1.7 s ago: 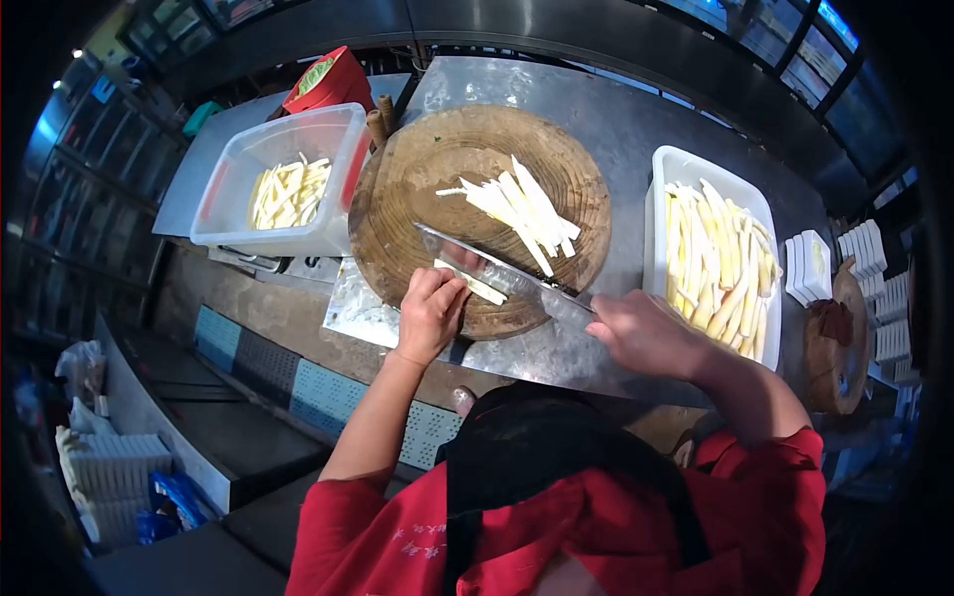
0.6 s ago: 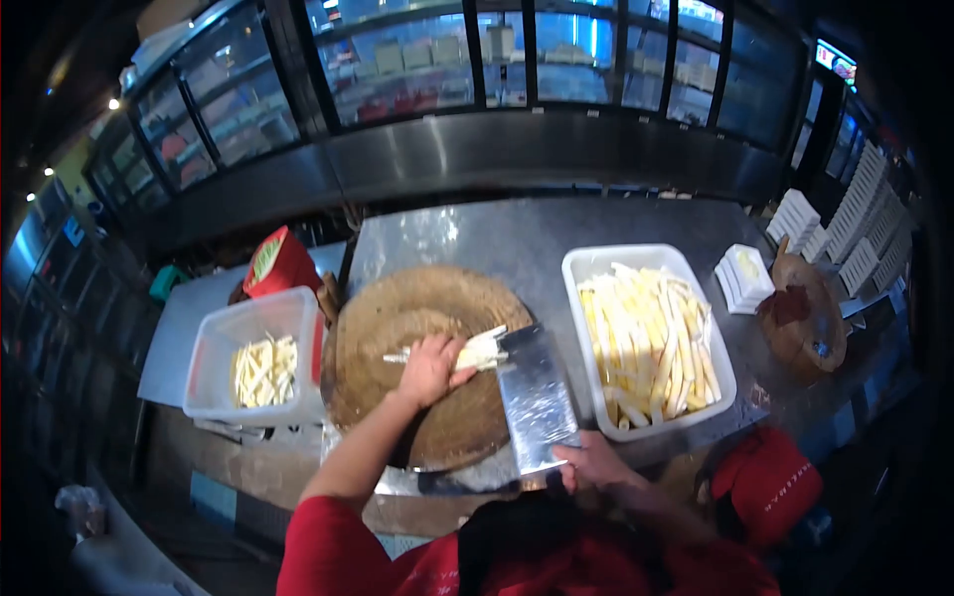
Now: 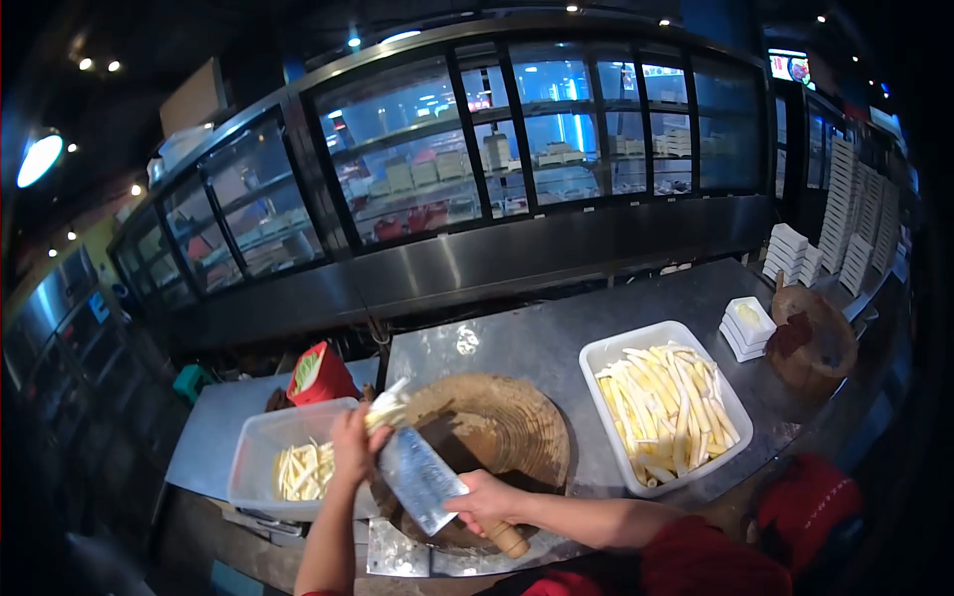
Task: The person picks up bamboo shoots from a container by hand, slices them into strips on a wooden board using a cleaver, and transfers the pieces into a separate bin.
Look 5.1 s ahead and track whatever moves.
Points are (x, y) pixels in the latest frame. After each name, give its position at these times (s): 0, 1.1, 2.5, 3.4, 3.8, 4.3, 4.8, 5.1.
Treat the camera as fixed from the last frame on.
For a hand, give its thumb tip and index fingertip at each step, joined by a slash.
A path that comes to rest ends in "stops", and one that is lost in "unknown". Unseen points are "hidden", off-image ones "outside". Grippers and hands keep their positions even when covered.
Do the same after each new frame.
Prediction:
steel cleaver with wooden handle: (426, 486) (771, 439) (558, 490) (508, 495) (517, 502) (543, 468) (539, 502) (535, 489)
left hand: (389, 431)/(369, 407) (686, 390)/(706, 380) (475, 513)/(473, 499) (490, 514)/(486, 506) (488, 516)/(483, 509) (492, 505)/(486, 504) (408, 480)/(401, 469) (486, 513)/(492, 498)
right hand: (442, 507)/(450, 508) (767, 488)/(766, 487) (605, 507)/(614, 503) (555, 512)/(563, 503) (577, 519)/(586, 510) (590, 488)/(602, 487) (592, 520)/(604, 517) (584, 504)/(593, 499)

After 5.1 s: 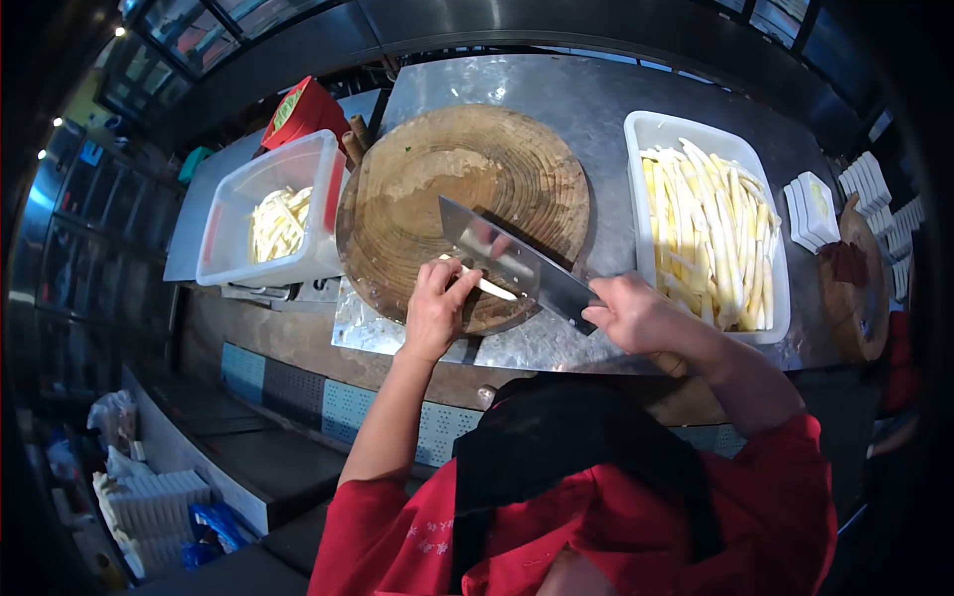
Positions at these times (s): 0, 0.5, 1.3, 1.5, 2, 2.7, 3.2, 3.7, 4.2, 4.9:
steel cleaver with wooden handle: (531, 273) (506, 279) (756, 281) (812, 327) (808, 293) (541, 266) (515, 290) (520, 285) (496, 277) (585, 273)
pale bamboo shoot: (480, 282) (482, 276) (498, 212) stops
pale bamboo shoot: hidden hidden hidden hidden (725, 248) (463, 262) (442, 280) (457, 275) (460, 281) (475, 236)
left hand: (463, 289)/(473, 271) (467, 285)/(464, 277) (604, 210)/(616, 204) (716, 250)/(745, 249) (702, 245)/(722, 234) (441, 282)/(424, 258) (435, 298)/(429, 278) (467, 287)/(463, 275) (463, 292)/(457, 284) (469, 235)/(469, 229)
right hand: (588, 318)/(601, 314) (581, 324)/(597, 320) (752, 369)/(756, 372) (790, 398)/(786, 400) (793, 371)/(790, 379) (606, 321)/(623, 319) (580, 331)/(594, 325) (592, 332)/(607, 327) (574, 316)/(583, 314) (654, 341)/(667, 351)

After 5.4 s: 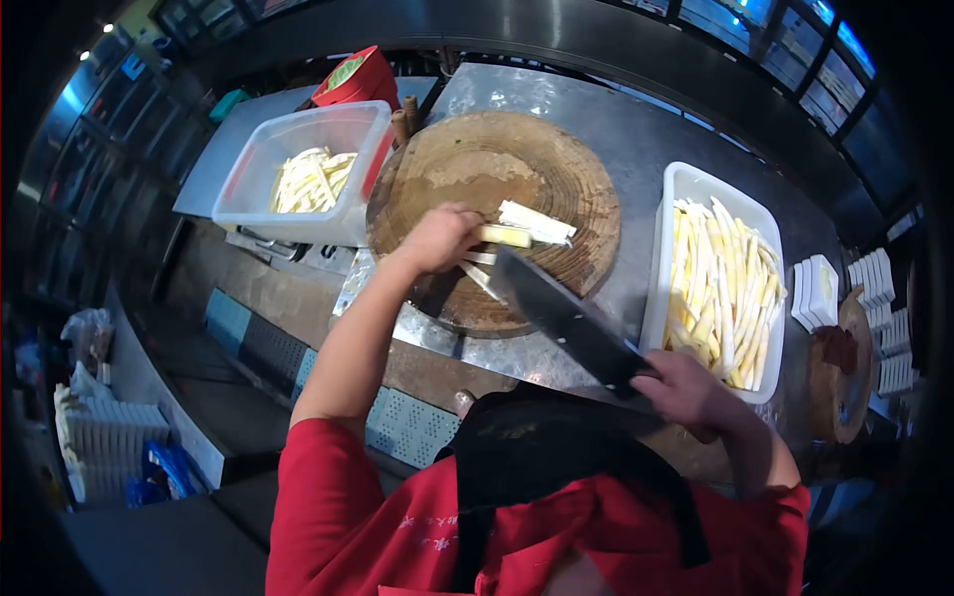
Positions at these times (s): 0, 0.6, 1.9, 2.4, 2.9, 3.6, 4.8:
steel cleaver with wooden handle: (575, 326) (556, 284) (531, 292) (554, 280) (541, 290) (620, 313) (745, 379)
pale bamboo shoot: (495, 234) (499, 275) (491, 290) (506, 278) (502, 280) (539, 234) hidden
left hand: (474, 242)/(478, 227) (485, 284)/(489, 270) (487, 305)/(486, 295) (504, 291)/(504, 278) (510, 294)/(509, 280) (547, 251)/(547, 209) (684, 268)/(695, 257)
right hand: (637, 381)/(643, 381) (609, 338)/(625, 335) (613, 348)/(613, 344) (615, 341)/(629, 336) (621, 345)/(620, 341) (621, 366)/(617, 372) (717, 445)/(714, 445)

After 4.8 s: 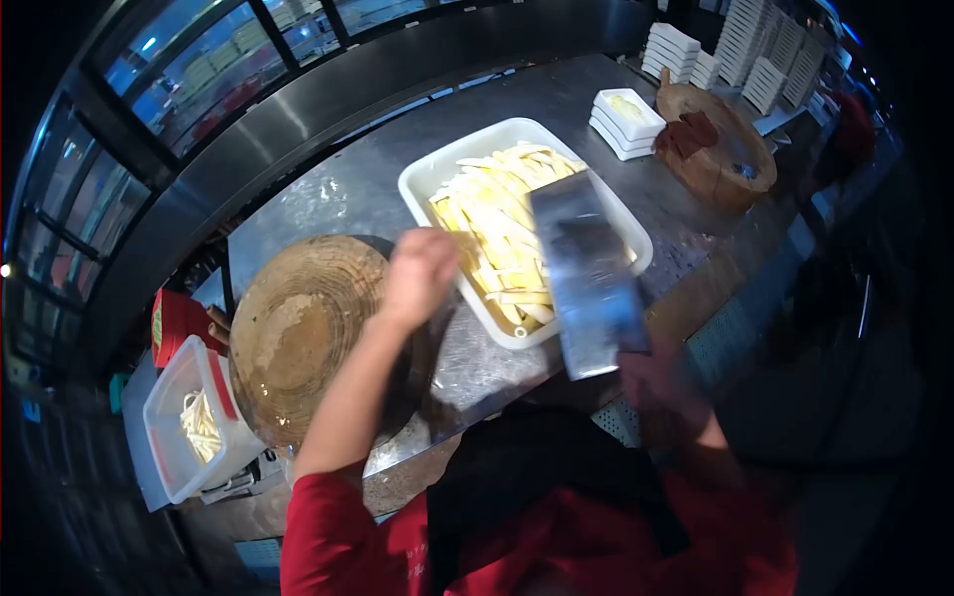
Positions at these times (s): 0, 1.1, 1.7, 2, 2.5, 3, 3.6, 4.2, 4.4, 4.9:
steel cleaver with wooden handle: (590, 283) (360, 345) (345, 376) (303, 391) (343, 386) (360, 385) (558, 242) (679, 239) (667, 225) (589, 207)
pale bamboo shoot: hidden (341, 389) (342, 389) (342, 393) (342, 399) (346, 401) (346, 331) (325, 336) stops
pale bamboo shoot: hidden hidden hidden hidden hidden hidden hidden hidden (549, 303) (402, 260)
left hand: (453, 260)/(454, 243) (352, 399)/(341, 389) (348, 402)/(338, 398) (347, 403)/(337, 394) (348, 410)/(335, 407) (354, 417)/(343, 417) (346, 323)/(340, 322) (544, 275)/(561, 263) (544, 306)/(568, 301) (376, 247)/(367, 219)
right hand: (619, 356)/(618, 357) (423, 357)/(435, 347) (410, 381)/(425, 366) (364, 391)/(366, 384) (408, 387)/(418, 371) (433, 386)/(440, 372) (608, 318)/(616, 314) (695, 310)/(695, 316) (686, 296)/(687, 305) (629, 278)/(635, 284)

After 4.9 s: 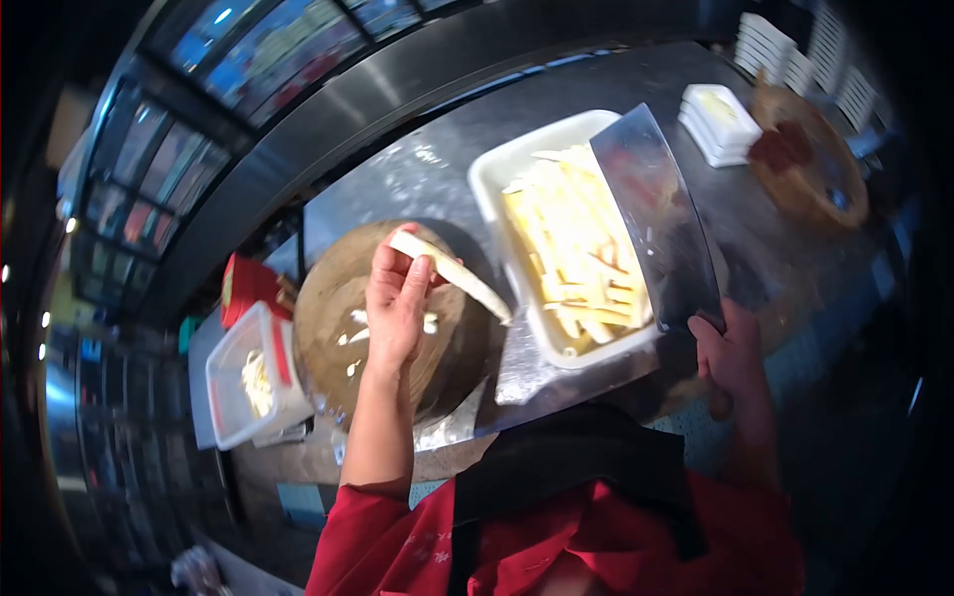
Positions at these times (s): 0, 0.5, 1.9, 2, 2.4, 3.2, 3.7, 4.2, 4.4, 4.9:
steel cleaver with wooden handle: (663, 231) (423, 339) (417, 378) (403, 378) (423, 351) (805, 299) (702, 236) (399, 364) (406, 368) (410, 366)
pale bamboo shoot: (452, 271) (379, 379) (375, 391) (375, 392) (380, 390) (388, 317) stops
pale bamboo shoot: hidden hidden hidden hidden hidden hidden (505, 281) (389, 377) (387, 378) (390, 387)
left hand: (423, 259)/(418, 226) (406, 391)/(404, 373) (399, 399)/(387, 395) (398, 398)/(386, 395) (403, 398)/(393, 401) (679, 253)/(690, 248) (497, 290)/(510, 267) (389, 387)/(375, 379) (387, 384)/(374, 378) (391, 395)/(380, 390)
right hand: (693, 320)/(697, 327) (492, 364)/(510, 354) (477, 399)/(492, 384) (461, 393)/(474, 380) (493, 376)/(507, 364) (790, 378)/(786, 387) (719, 326)/(719, 334) (468, 367)/(481, 356) (471, 374)/(487, 358) (477, 373)/(490, 364)

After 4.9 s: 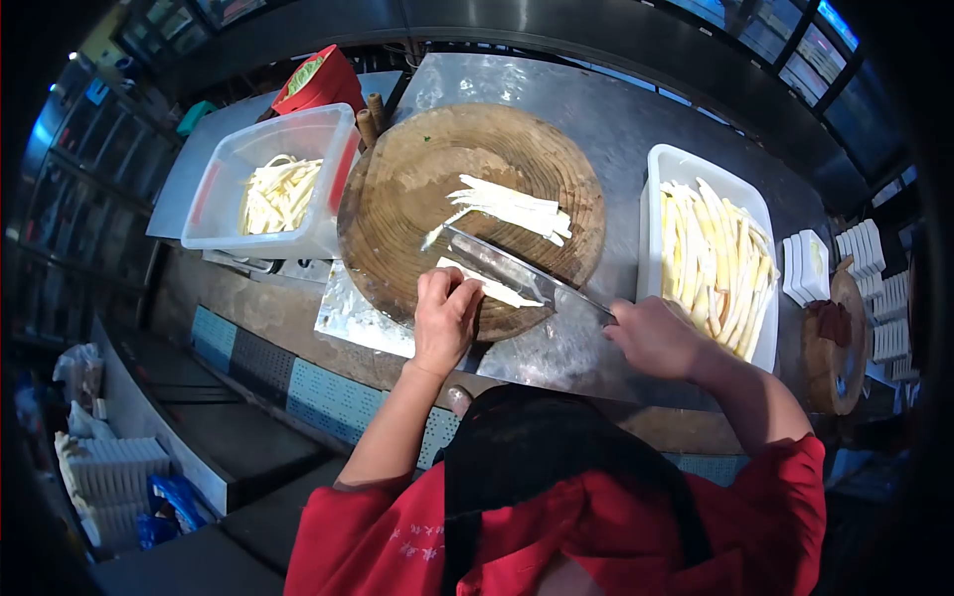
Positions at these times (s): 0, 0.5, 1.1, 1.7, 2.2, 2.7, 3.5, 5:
steel cleaver with wooden handle: (537, 280) (522, 282) (633, 252) (815, 410) (794, 350) (537, 276) (517, 277) (787, 387)
pale bamboo shoot: (486, 286) (489, 292) (504, 265) (510, 222) stops
pale bamboo shoot: hidden hidden hidden hidden (720, 286) (487, 277) (478, 286) (539, 241)
left hand: (477, 295)/(476, 283) (476, 298)/(476, 290) (498, 279)/(489, 274) (748, 322)/(762, 325) (696, 280)/(713, 275) (483, 292)/(482, 276) (480, 297)/(477, 285) (722, 251)/(737, 252)
right hand: (615, 330)/(623, 328) (602, 330)/(615, 324) (687, 338)/(691, 338) (783, 465)/(779, 469) (771, 415)/(767, 419) (608, 324)/(615, 319) (594, 318)/(603, 312) (761, 451)/(758, 449)

